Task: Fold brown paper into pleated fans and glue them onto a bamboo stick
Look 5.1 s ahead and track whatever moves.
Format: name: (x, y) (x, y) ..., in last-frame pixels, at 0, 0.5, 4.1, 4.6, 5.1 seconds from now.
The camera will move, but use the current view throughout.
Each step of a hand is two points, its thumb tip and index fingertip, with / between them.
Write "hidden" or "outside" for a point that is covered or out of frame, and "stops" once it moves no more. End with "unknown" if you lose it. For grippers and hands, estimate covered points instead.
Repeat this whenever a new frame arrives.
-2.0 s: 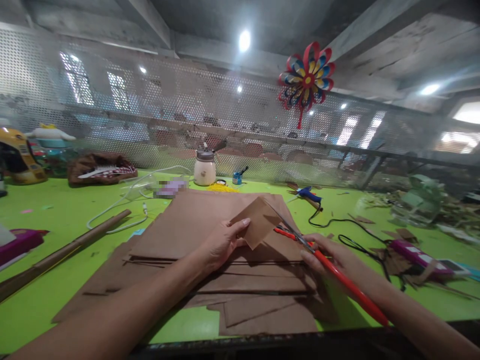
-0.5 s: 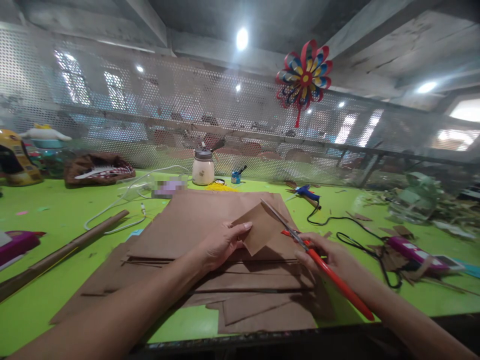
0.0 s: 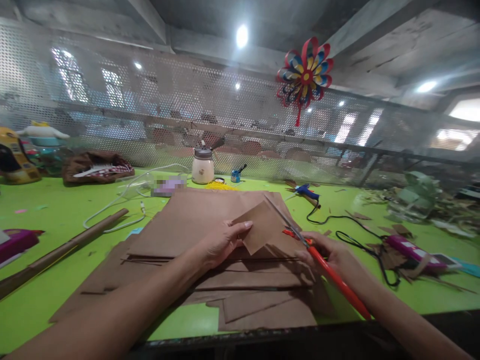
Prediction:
small brown paper square: (262, 226) (258, 228) hidden (249, 232) (247, 225)
large scissors with red loop handles: (313, 252) (318, 233) (318, 242) stops
brown paper offcut: hidden hidden hidden (331, 292) (331, 281)
right hand: (300, 253)/(295, 240) (316, 231)/(314, 223) (208, 279)/(209, 277) (330, 271)/(325, 260) (333, 279)/(324, 260)

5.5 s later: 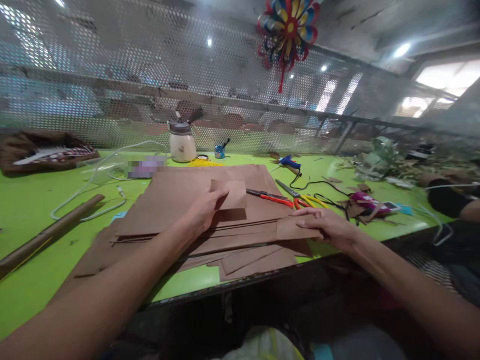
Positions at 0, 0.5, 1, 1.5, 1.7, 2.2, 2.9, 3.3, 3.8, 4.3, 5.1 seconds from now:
small brown paper square: (231, 194) (232, 195) (234, 199) (240, 208) (243, 206) (242, 198) (244, 200) (245, 202) (245, 209) (248, 210) (245, 214)
brown paper offcut: (296, 228) (293, 232) (288, 226) (286, 226) (286, 226) hidden hidden hidden hidden hidden hidden
left hand: (231, 191)/(231, 186) (231, 190)/(231, 186) (235, 193)/(234, 189) (244, 203)/(244, 198) (242, 200)/(246, 196) (235, 191)/(241, 188) (230, 186)/(239, 190) (236, 196)/(239, 190) (240, 199)/(240, 195) (237, 200)/(239, 197) (244, 201)/(241, 207)
right hand: (298, 225)/(295, 217) (295, 226)/(293, 219) (288, 218)/(289, 211) (298, 196)/(299, 197) (263, 189)/(260, 190) (251, 190)/(249, 195) (254, 190)/(254, 195) (253, 193)/(247, 189) (254, 198)/(249, 195) (255, 197)/(253, 194) (251, 201)/(246, 196)

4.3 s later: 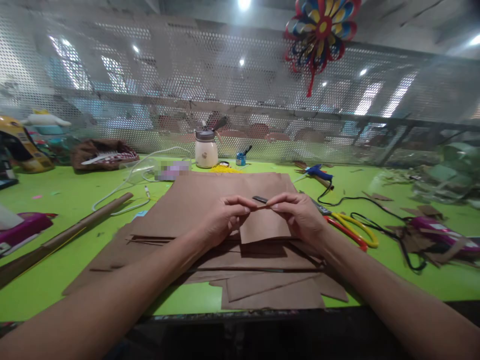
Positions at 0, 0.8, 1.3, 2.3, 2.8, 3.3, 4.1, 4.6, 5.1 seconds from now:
small brown paper square: (263, 223) (260, 227) (259, 228) (264, 225) (266, 220) (265, 221) (255, 219) (263, 237) (258, 220)
left hand: (252, 210)/(254, 206) (259, 212)/(256, 218) (260, 212)/(256, 218) (256, 212)/(250, 219) (255, 210)/(247, 215) (257, 209)/(251, 215) (256, 209)/(260, 216) (259, 211)/(259, 214) (257, 210)/(251, 207)
right hand: (273, 209)/(271, 205) (268, 213)/(262, 206) (263, 209)/(266, 214) (268, 203)/(269, 210) (273, 197)/(276, 207) (270, 201)/(272, 207) (268, 215)/(259, 208) (259, 218)/(256, 220) (265, 211)/(265, 207)

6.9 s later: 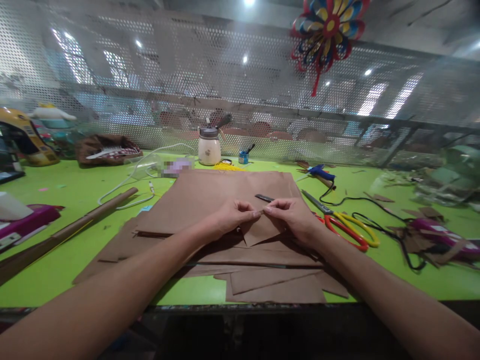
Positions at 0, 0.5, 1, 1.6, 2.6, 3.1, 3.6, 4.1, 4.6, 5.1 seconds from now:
small brown paper square: (262, 229) (262, 230) (262, 229) (261, 220) (259, 214) (261, 224) (260, 223) (262, 220) (260, 220) (260, 216)
left hand: (265, 214)/(254, 224) (264, 214)/(253, 222) (259, 217)/(248, 223) (254, 210)/(240, 216) (255, 211)/(254, 216) (249, 192)/(257, 201) (257, 215)/(254, 213) (253, 214)/(248, 211) (253, 212)/(247, 209) (253, 208)/(248, 205)
right hand: (266, 210)/(266, 215) (267, 208)/(266, 216) (267, 207)/(269, 216) (270, 200)/(270, 210) (267, 217)/(257, 206) (264, 213)/(259, 219) (265, 215)/(264, 213) (269, 212)/(265, 207) (268, 213)/(265, 207) (268, 208)/(267, 207)

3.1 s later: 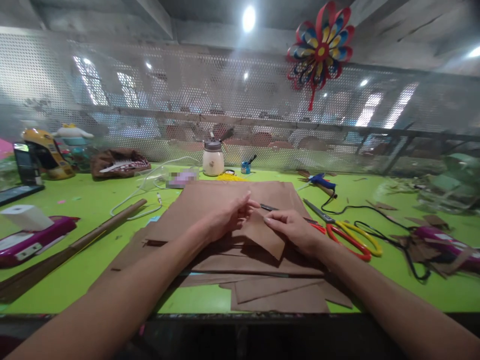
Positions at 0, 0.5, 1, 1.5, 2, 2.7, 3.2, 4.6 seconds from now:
left hand: (252, 202)/(260, 211) (260, 224)/(257, 222) (256, 223)/(251, 220) (257, 221)/(251, 218) (256, 217)/(251, 214) (255, 218)/(253, 224) (257, 222)/(253, 226) (262, 224)/(249, 235)
right hand: (266, 222)/(263, 228) (268, 224)/(267, 222) (271, 221)/(268, 216) (271, 222)/(268, 216) (271, 217)/(270, 216) (270, 220)/(269, 222) (269, 222)/(265, 219) (267, 224)/(263, 223)

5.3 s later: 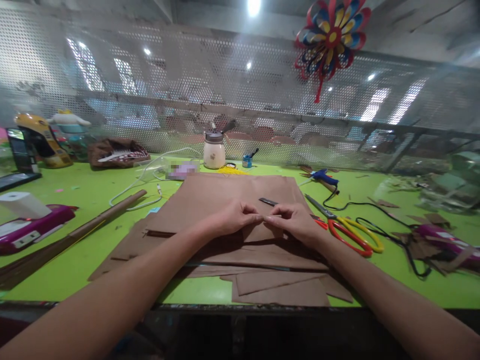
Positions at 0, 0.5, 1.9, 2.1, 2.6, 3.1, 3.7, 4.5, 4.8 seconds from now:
small brown paper square: (259, 231) (263, 229) (261, 225) (260, 224) (261, 219) (267, 225) (260, 231) (261, 225) (258, 227)
left hand: (265, 218)/(258, 228) (265, 217)/(255, 228) (259, 217)/(248, 225) (260, 216)/(248, 227) (255, 208)/(248, 212) (261, 221)/(259, 223) (264, 219)/(257, 222) (262, 216)/(259, 218) (263, 214)/(251, 230)
right hand: (267, 220)/(268, 224) (269, 216)/(269, 223) (275, 204)/(272, 205) (269, 213)/(270, 222) (275, 205)/(272, 213) (272, 223)/(264, 217) (266, 221)/(263, 225) (269, 221)/(266, 219) (269, 221)/(264, 219)

